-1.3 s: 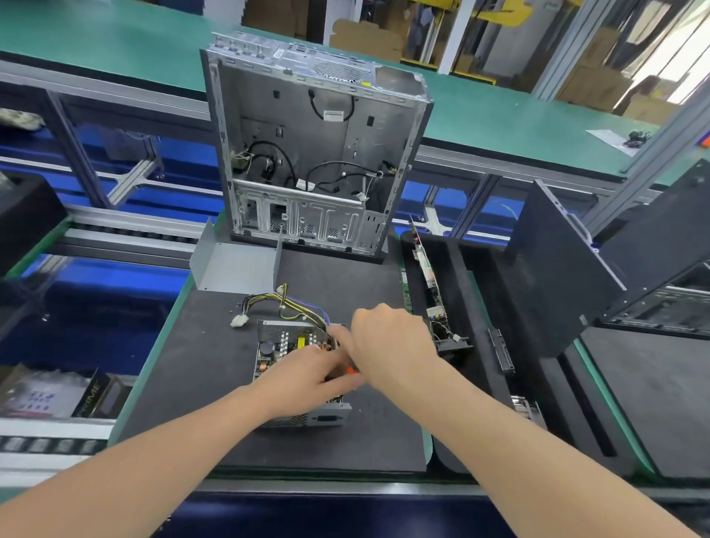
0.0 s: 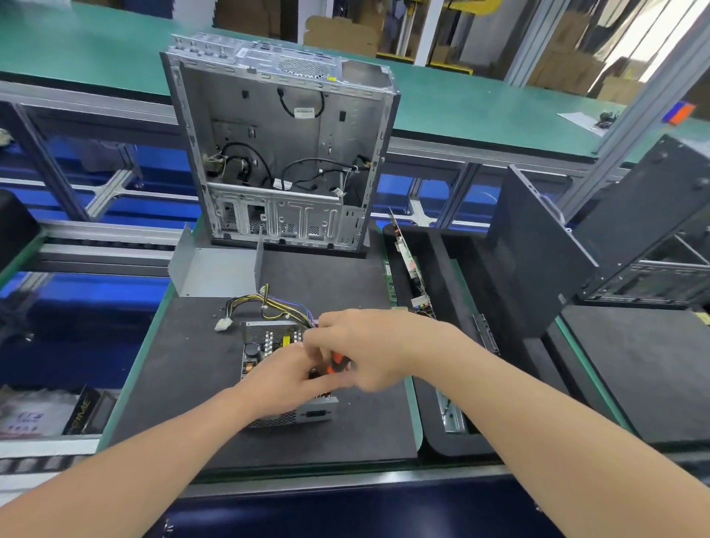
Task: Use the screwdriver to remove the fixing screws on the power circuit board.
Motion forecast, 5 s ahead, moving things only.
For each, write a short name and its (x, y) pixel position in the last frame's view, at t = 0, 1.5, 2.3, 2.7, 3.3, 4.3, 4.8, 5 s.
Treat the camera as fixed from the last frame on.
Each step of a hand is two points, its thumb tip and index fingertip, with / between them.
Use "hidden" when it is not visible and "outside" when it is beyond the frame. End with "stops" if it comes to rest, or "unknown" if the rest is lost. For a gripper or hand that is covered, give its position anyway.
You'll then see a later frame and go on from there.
orange and black screwdriver: (337, 362) (339, 338) (330, 364) (334, 353) (337, 349) (340, 342) (339, 344) (332, 358)
left hand: (346, 373)/(337, 377) (343, 369)/(336, 374) (344, 368)/(338, 376) (345, 368)/(332, 382) (307, 374)/(337, 368) (311, 369)/(339, 380) (311, 372)/(337, 381) (320, 375)/(327, 381)
right hand: (339, 374)/(325, 356) (316, 350)/(337, 330) (299, 330)/(352, 333) (344, 362)/(333, 361) (336, 344)/(330, 340) (340, 340)/(334, 336) (336, 340)/(335, 338) (340, 349)/(327, 351)

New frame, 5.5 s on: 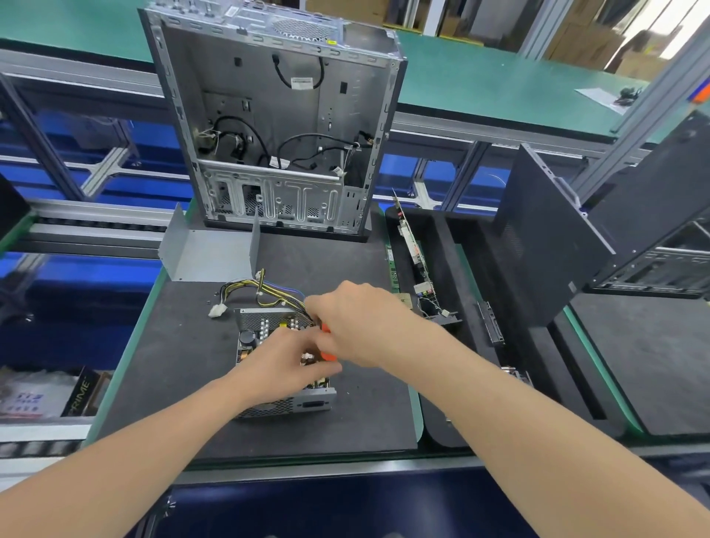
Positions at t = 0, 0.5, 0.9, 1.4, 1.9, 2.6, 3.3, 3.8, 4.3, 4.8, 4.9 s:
orange and black screwdriver: (328, 349) (324, 324) (337, 337) (331, 325) (329, 322) (339, 342) (339, 342) (352, 327) (380, 301) (355, 271) (329, 251)
left hand: (338, 364)/(332, 368) (335, 354)/(335, 368) (341, 358)/(336, 362) (341, 354)/(337, 355) (345, 354)/(343, 366) (307, 357)/(336, 362) (307, 360)/(333, 364) (324, 360)/(336, 353) (356, 349)/(349, 346) (320, 317)/(319, 320) (290, 300)/(290, 303)
right hand: (320, 323)/(328, 320) (304, 315)/(332, 304) (340, 353)/(332, 346) (331, 331)/(327, 322) (302, 318)/(340, 314) (328, 327)/(336, 322) (329, 329)/(337, 323) (350, 312)/(354, 307) (376, 284)/(383, 280) (354, 257)/(359, 254) (329, 240)/(335, 240)

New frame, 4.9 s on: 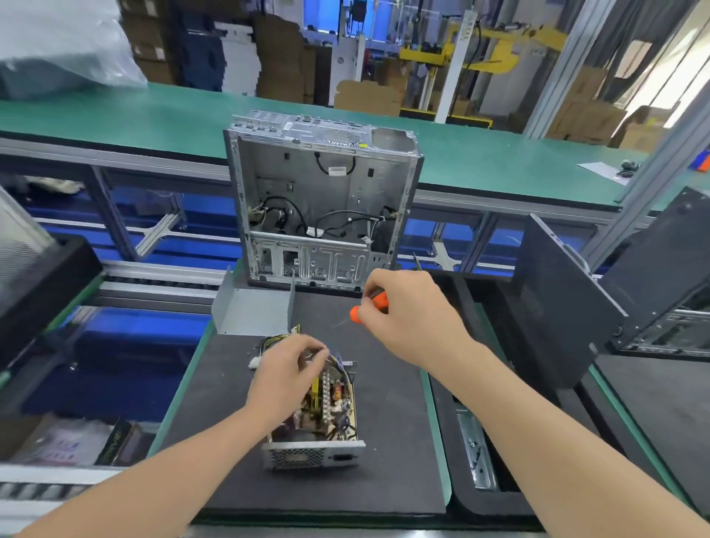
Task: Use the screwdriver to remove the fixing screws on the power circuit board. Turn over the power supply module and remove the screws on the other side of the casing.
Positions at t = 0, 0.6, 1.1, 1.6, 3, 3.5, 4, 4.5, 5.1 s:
orange and black screwdriver: (362, 312) (273, 318) (285, 319) (301, 315) (398, 315) (381, 318) (393, 324) (400, 340) (389, 339)
gray power supply module with cables: (314, 416) (314, 416) (314, 416) (314, 416) (352, 400) (358, 445) (348, 440) (355, 441) (352, 431)
left hand: (323, 354)/(324, 357) (239, 368)/(231, 372) (244, 368)/(237, 367) (242, 366)/(233, 355) (346, 375)/(342, 393) (360, 472)/(350, 448) (355, 358)/(337, 341) (354, 410)/(358, 390) (336, 460)/(338, 438)
right hand: (362, 302)/(367, 303) (285, 315)/(284, 314) (297, 315)/(298, 312) (314, 312)/(313, 309) (418, 312)/(414, 307) (397, 320)/(392, 312) (409, 327)/(404, 320) (416, 343)/(412, 335) (410, 341)/(402, 331)

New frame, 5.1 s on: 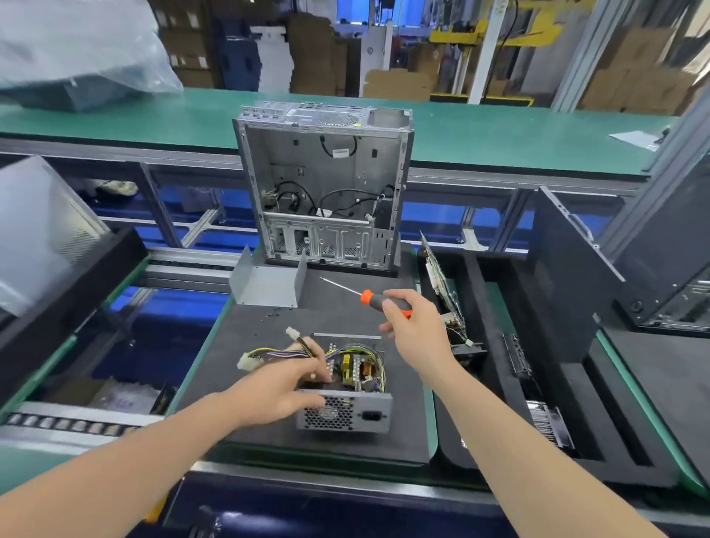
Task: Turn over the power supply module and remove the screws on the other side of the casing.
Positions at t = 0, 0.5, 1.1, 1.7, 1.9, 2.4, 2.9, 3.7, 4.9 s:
orange and black screwdriver: (373, 300) (366, 268) (347, 247) (346, 263) (340, 254) (334, 251) (325, 248) (311, 244) (311, 241)
gray power supply module with cables: (346, 387) (340, 331) (346, 335) (349, 332) (345, 328) stops
left hand: (323, 404)/(327, 387) (323, 301)/(314, 311) (315, 307)/(328, 307) (321, 309)/(331, 318) (314, 302)/(325, 305) (311, 302)/(315, 296) (310, 305)/(315, 297) (319, 298)/(321, 301) (321, 297)/(322, 296)
right hand: (392, 301)/(386, 293) (382, 268)/(377, 263) (363, 240)/(364, 237) (360, 250)/(361, 250) (345, 238)/(354, 238) (333, 235)/(341, 234) (324, 241)/(326, 232) (311, 243)/(303, 230) (311, 237)/(310, 228)

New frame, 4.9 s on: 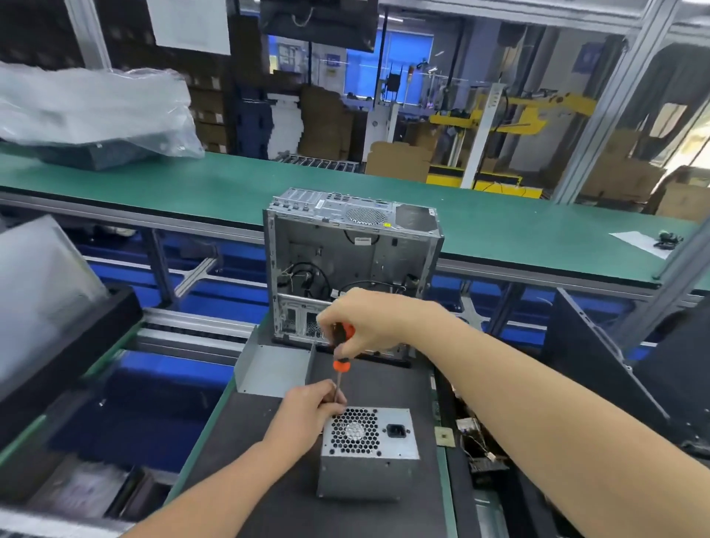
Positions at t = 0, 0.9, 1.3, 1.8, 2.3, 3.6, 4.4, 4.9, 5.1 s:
gray power supply module with cables: (367, 450) (359, 451) (349, 449) (355, 450) stops
right hand: (340, 353)/(340, 343) (353, 360)/(336, 354) (327, 340)/(342, 339) (306, 322)/(350, 329) (336, 356)/(324, 343) (318, 345)/(337, 332) (319, 328)/(345, 328) (309, 329)/(353, 327) (323, 338)/(334, 337)

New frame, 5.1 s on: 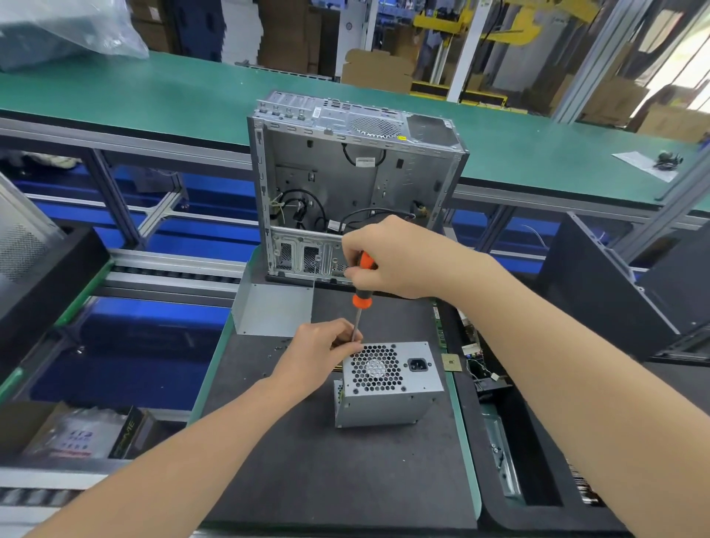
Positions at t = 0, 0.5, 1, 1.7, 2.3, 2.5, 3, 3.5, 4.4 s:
orange and black screwdriver: (363, 294) (363, 299) (373, 292) (375, 288) (343, 290) (339, 294) (351, 296) (408, 296) (423, 301)
left hand: (358, 346)/(354, 344) (359, 345)/(355, 343) (350, 347)/(357, 339) (355, 338)/(355, 338) (272, 363)/(273, 352) (268, 384)/(265, 371) (287, 375)/(284, 361) (372, 327)/(389, 334) (379, 339)/(394, 353)
right hand: (347, 271)/(359, 270) (338, 271)/(364, 268) (362, 257)/(371, 259) (365, 251)/(377, 253) (334, 256)/(345, 257) (326, 260)/(339, 262) (341, 262)/(352, 264) (402, 263)/(409, 264) (419, 271)/(426, 272)

